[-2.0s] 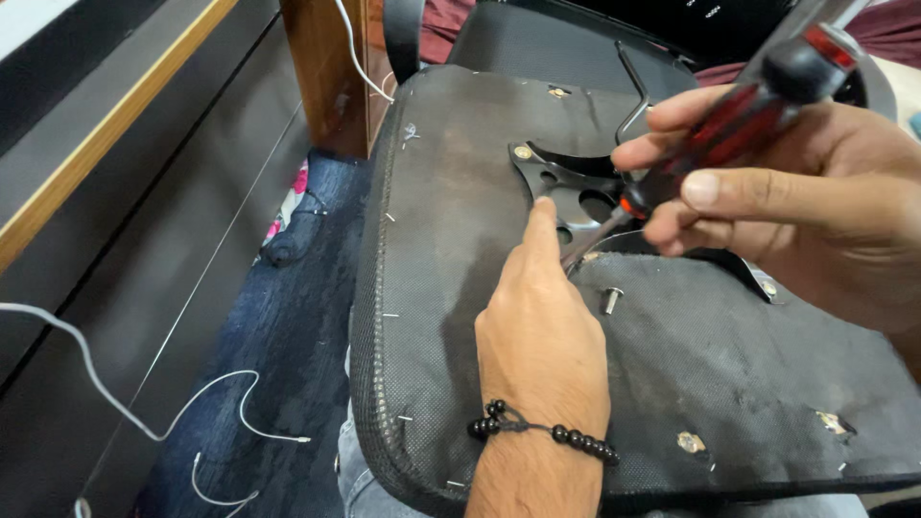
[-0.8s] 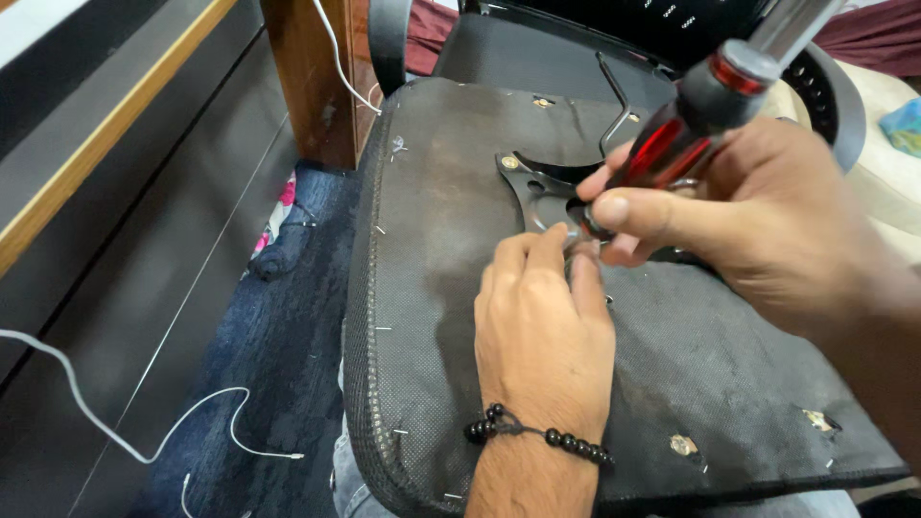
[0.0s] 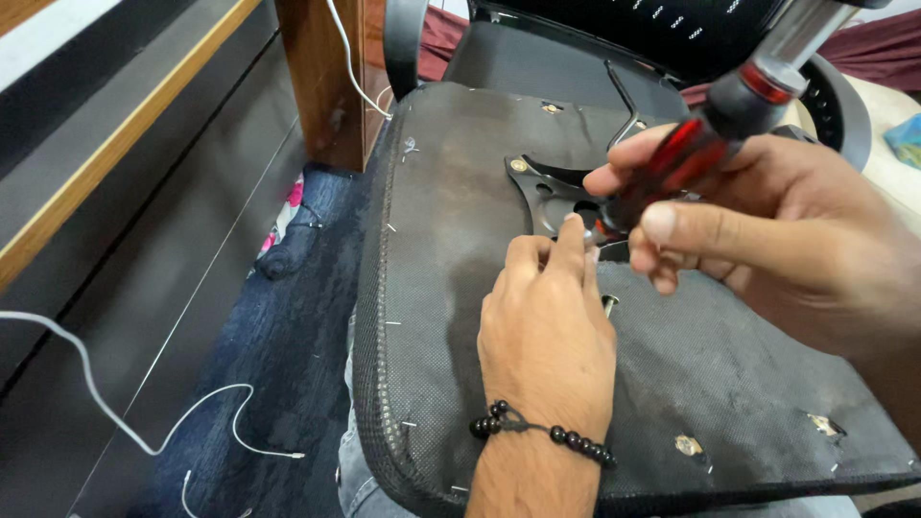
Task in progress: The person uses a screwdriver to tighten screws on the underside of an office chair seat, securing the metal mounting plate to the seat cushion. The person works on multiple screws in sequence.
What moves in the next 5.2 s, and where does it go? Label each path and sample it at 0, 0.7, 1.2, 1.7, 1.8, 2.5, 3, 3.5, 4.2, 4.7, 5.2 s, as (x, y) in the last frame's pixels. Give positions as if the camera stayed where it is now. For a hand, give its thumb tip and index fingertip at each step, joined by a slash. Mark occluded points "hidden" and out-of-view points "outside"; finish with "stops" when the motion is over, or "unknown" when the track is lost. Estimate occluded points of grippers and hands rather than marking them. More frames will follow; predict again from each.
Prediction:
red and black screwdriver: (676, 161) (697, 165) (707, 163) (714, 162) (710, 161) (704, 170) (708, 167) (718, 160) (712, 160) (691, 162) (680, 148)
left hand: (592, 255)/(576, 227) (615, 267)/(562, 267) (609, 249)/(582, 256) (615, 248)/(595, 246) (611, 249)/(594, 250) (609, 252)/(587, 255) (607, 258)/(584, 257) (604, 255)/(585, 262) (606, 255)/(587, 256) (608, 249)/(580, 266) (599, 248)/(573, 262)
right hand: (668, 219)/(623, 162) (676, 218)/(629, 180) (679, 195)/(630, 156) (694, 192)/(632, 155) (696, 191)/(645, 153) (639, 208)/(643, 195) (641, 193)/(664, 191) (664, 154)/(684, 178) (648, 179)/(665, 175) (754, 108)/(721, 76) (758, 96)/(784, 23)

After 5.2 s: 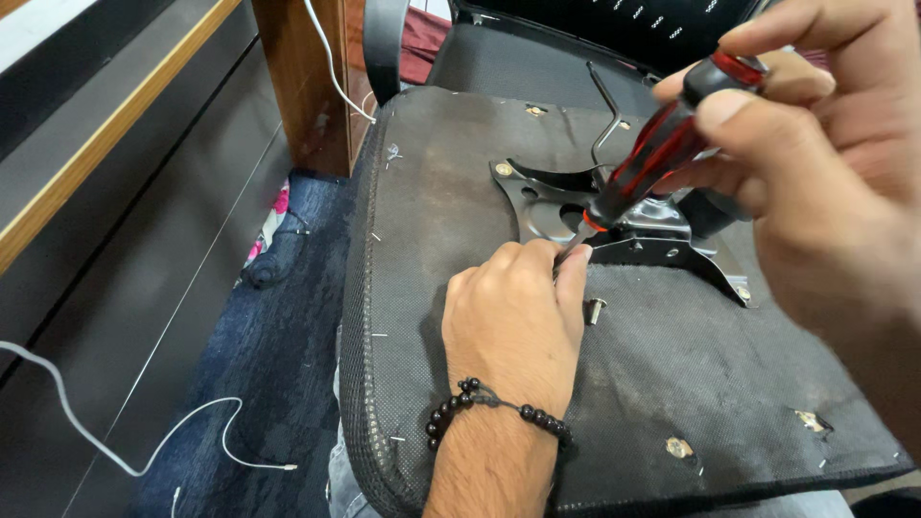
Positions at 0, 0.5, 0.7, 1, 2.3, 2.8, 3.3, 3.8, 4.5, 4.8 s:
red and black screwdriver: (655, 154) (658, 165) (660, 172) (665, 172) (658, 177) (662, 174) (664, 168) (663, 160) (655, 172) (643, 164)
left hand: (582, 252)/(558, 266) (597, 249)/(584, 212) (596, 251)/(584, 242) (596, 253)/(573, 253) (589, 255)/(569, 269) (593, 260)/(567, 274) (592, 256)/(568, 265) (590, 255)/(568, 268) (588, 250)/(567, 260) (608, 251)/(574, 223)
right hand: (727, 102)/(749, 32) (725, 116)/(768, 75) (733, 107)/(772, 74) (746, 107)/(774, 94) (772, 90)/(761, 79) (778, 87)/(768, 65) (800, 80)/(770, 60) (805, 114)/(768, 86) (746, 113)/(775, 79) (746, 98)/(767, 77)

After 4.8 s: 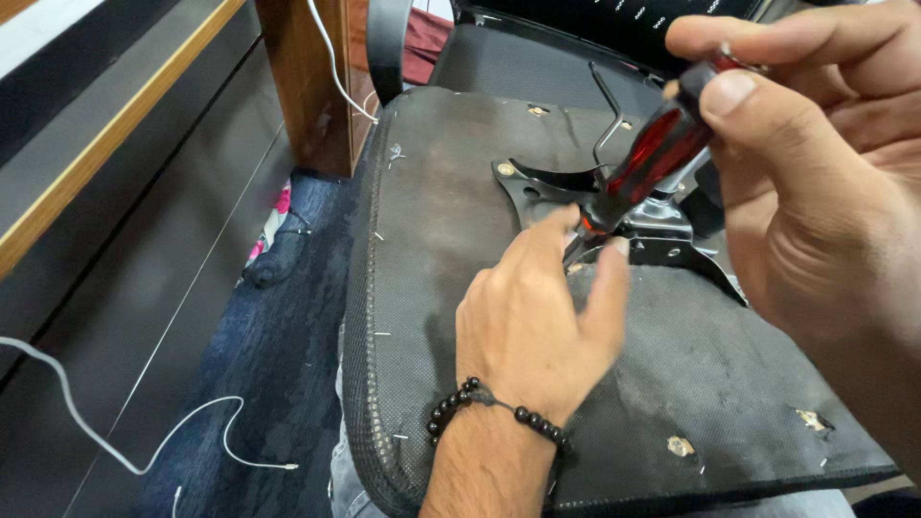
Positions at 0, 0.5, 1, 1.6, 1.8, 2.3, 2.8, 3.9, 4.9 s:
red and black screwdriver: (648, 161) (669, 170) (700, 198) (683, 165) (730, 177) (664, 172) (656, 225) (655, 187) (655, 232)
left hand: (612, 248)/(578, 220) (604, 248)/(572, 248) (612, 260)/(606, 243) (608, 254)/(595, 245) (639, 266)/(614, 219) (614, 244)/(570, 249) (653, 258)/(612, 247) (642, 234)/(588, 218) (665, 254)/(634, 230)
right hand: (751, 95)/(773, 74) (767, 114)/(778, 84) (763, 83)/(708, 151) (773, 48)/(716, 130) (819, 56)/(763, 147) (793, 9)/(730, 85) (807, 35)/(743, 168) (715, 84)/(718, 94) (826, 32)/(789, 166)

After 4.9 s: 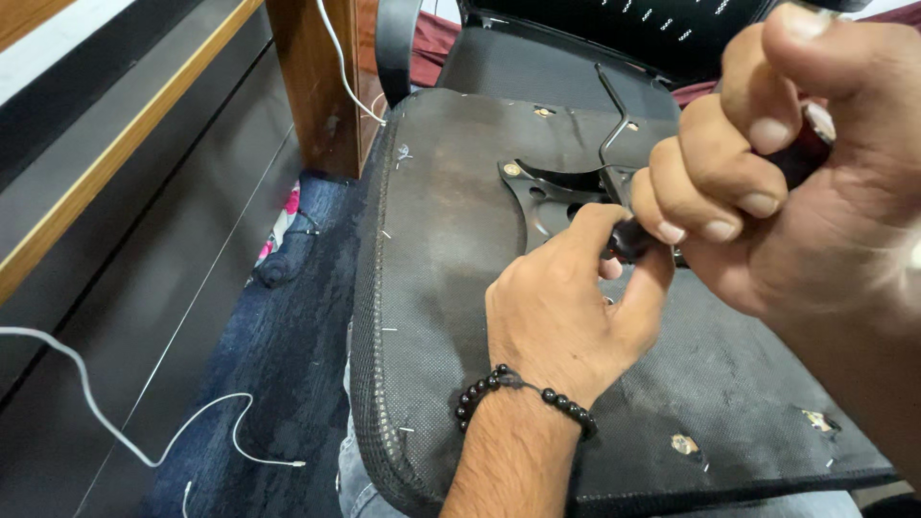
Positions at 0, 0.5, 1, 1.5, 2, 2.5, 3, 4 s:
red and black screwdriver: (655, 227) (706, 196) (679, 177) (671, 168) (678, 158) (675, 158) (667, 218) (721, 114)
left hand: (666, 249)/(634, 226) (669, 250)/(627, 233) (648, 236)/(626, 206) (650, 229)/(622, 196) (629, 226)/(595, 253) (617, 229)/(589, 261) (626, 240)/(600, 258) (661, 70)/(682, 125)
right hand: (821, 28)/(786, 160) (782, 61)/(769, 161) (760, 27)/(703, 125) (742, 33)/(706, 107) (795, 41)/(731, 36) (817, 50)/(750, 95) outside/(801, 122) outside/(726, 66)

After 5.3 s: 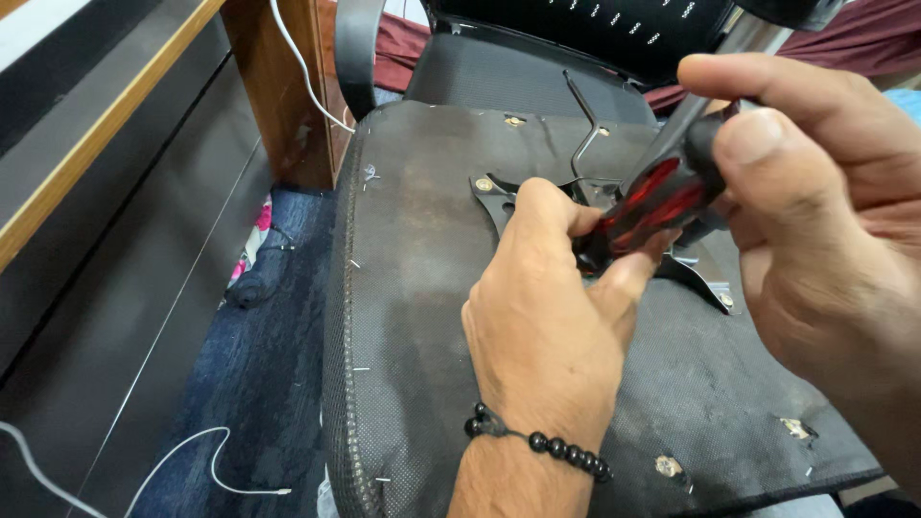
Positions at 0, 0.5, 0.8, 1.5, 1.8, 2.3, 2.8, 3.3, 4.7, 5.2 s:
red and black screwdriver: (651, 204) (648, 193) (648, 187) (658, 180) (663, 200) (683, 198) (669, 214) (647, 194) (661, 196) (650, 195)
left hand: (658, 237)/(584, 225) (536, 302)/(534, 288) (539, 305)/(529, 289) (546, 303)/(529, 293) (542, 302)/(535, 279) (540, 301)/(536, 281) (547, 297)/(535, 270) (546, 300)/(536, 284) (548, 293)/(539, 280) (545, 296)/(539, 277)
right hand: (767, 141)/(715, 98) (778, 108)/(743, 77) (768, 129)/(730, 74) (777, 120)/(727, 57) (708, 128)/(686, 88) (639, 206)/(621, 190) (601, 242)/(612, 204) (606, 241)/(598, 219) (650, 243)/(607, 175) (628, 238)/(609, 191)

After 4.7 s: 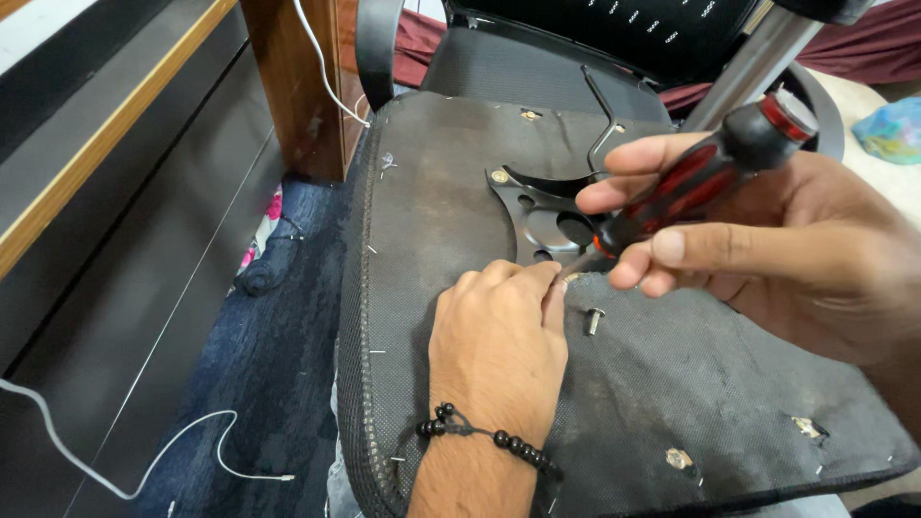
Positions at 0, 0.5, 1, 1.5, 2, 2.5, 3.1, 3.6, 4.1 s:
red and black screwdriver: (685, 187) (674, 186) (687, 189) (683, 176) (683, 190) (674, 188) (667, 182) (665, 176) (686, 174)
left hand: (563, 283)/(555, 270) (561, 286)/(555, 267) (570, 284)/(558, 274) (498, 268)/(490, 224) (526, 278)/(497, 274) (578, 292)/(565, 264) (491, 278)/(504, 279) (541, 204)/(538, 230) (551, 289)/(553, 274)
right hand: (673, 233)/(630, 165) (650, 228)/(631, 182) (657, 226)/(620, 183) (620, 213)/(615, 225) (663, 228)/(614, 173) (674, 220)/(622, 179) (649, 225)/(608, 199) (655, 223)/(611, 185) (628, 221)/(625, 208)

